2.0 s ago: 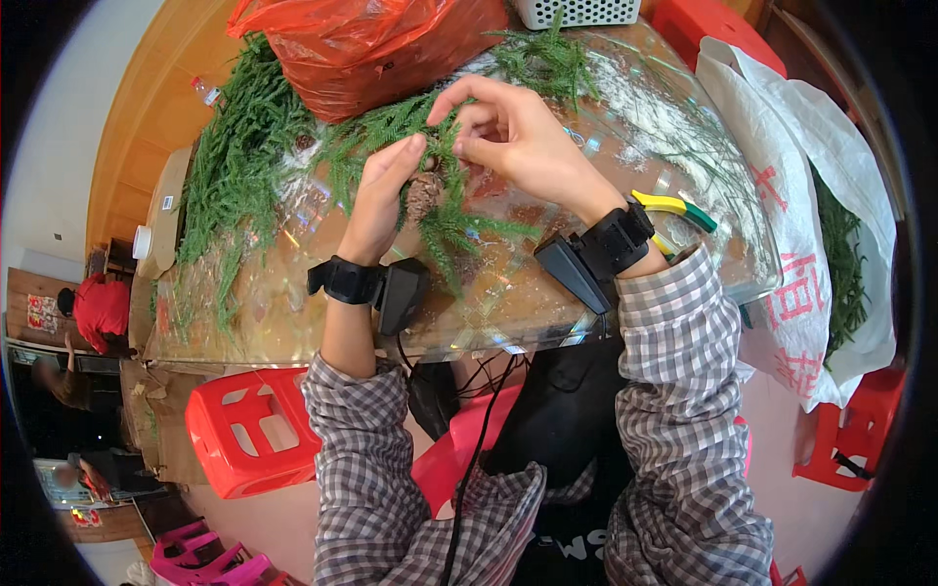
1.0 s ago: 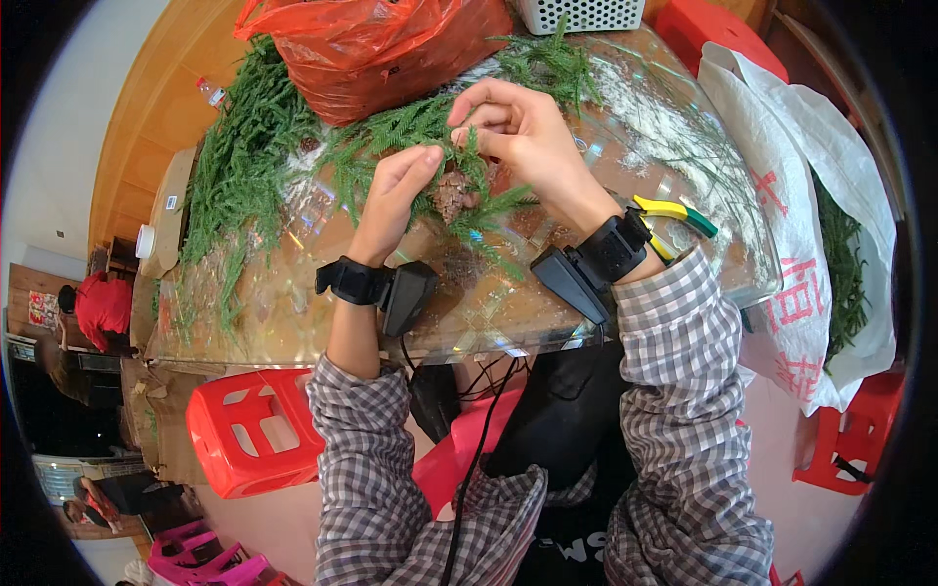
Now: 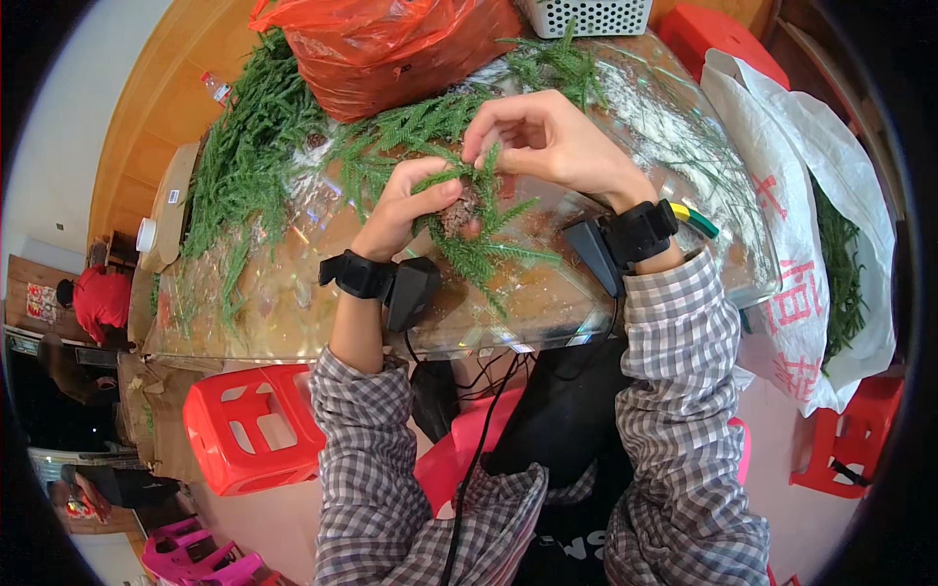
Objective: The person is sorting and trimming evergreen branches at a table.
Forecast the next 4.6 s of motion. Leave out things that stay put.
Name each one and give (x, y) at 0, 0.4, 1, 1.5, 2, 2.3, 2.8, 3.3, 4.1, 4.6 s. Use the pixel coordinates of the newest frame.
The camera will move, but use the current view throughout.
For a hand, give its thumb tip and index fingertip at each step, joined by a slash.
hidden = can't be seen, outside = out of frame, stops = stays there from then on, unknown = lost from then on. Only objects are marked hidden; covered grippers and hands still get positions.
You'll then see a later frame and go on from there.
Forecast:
evergreen sprig bunch with pine cone: (469, 217) (457, 227) (476, 219) (479, 196) (479, 197) (498, 178) (545, 120) (546, 208) (557, 241) (556, 262)
yellow and green long-nose pliers: (680, 214) (680, 214) (680, 214) (680, 214) (680, 214) (680, 214) (680, 214) (645, 242) (673, 251) (670, 261)
left hand: (454, 180)/(469, 187) (450, 186)/(460, 201) (475, 188)/(467, 197) (491, 204)/(456, 189) (466, 209)/(448, 195) (459, 188)/(459, 186) (546, 129)/(533, 112) (546, 194)/(557, 182) (569, 230)/(566, 219) (560, 252)/(568, 235)
right hand: (497, 160)/(474, 155) (500, 172)/(486, 168) (504, 171)/(494, 172) (517, 167)/(505, 167) (496, 180)/(512, 202) (503, 162)/(519, 180) (667, 165)/(666, 167) (674, 274)/(670, 233) (711, 300)/(708, 252) (703, 303)/(700, 256)

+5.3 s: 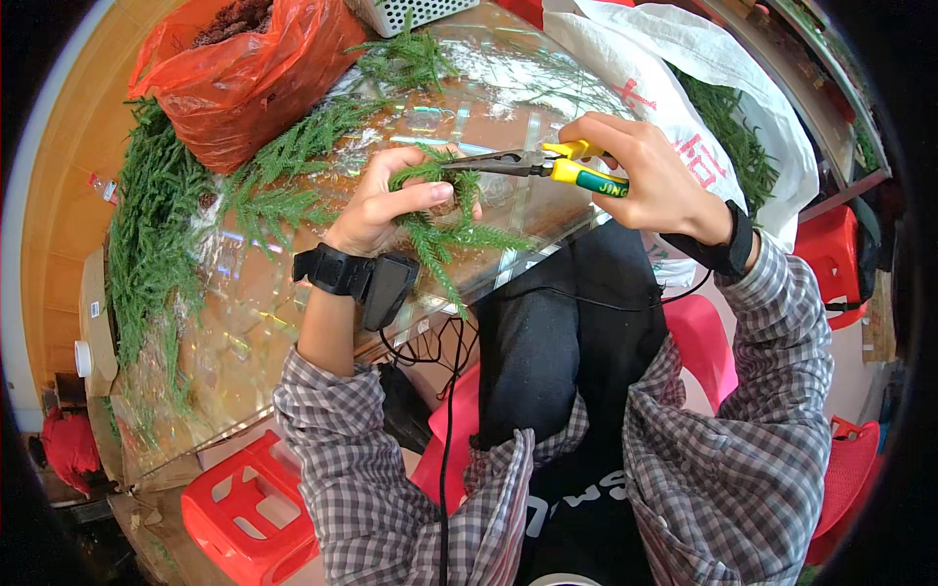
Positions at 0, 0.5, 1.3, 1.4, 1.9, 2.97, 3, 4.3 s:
evergreen sprig bunch with pine cone: (446, 212) (431, 148) (435, 187) (439, 208) (439, 248) (445, 184) (447, 179) (433, 241)
yellow and green long-nose pliers: (554, 166) (531, 144) (546, 158) (549, 169) (544, 187) (541, 157) (539, 154) (549, 180)
left hand: (443, 191)/(467, 161) (434, 146)/(424, 116) (436, 174)/(434, 154) (438, 191)/(446, 165) (424, 218)/(466, 185) (446, 159)/(445, 140) (445, 155)/(443, 140) (427, 204)/(466, 177)
right hand: (605, 184)/(574, 142) (571, 173)/(550, 139) (586, 183)/(558, 137) (589, 191)/(560, 143) (586, 209)/(550, 157) (578, 189)/(559, 144) (578, 188)/(560, 144) (587, 196)/(562, 144)

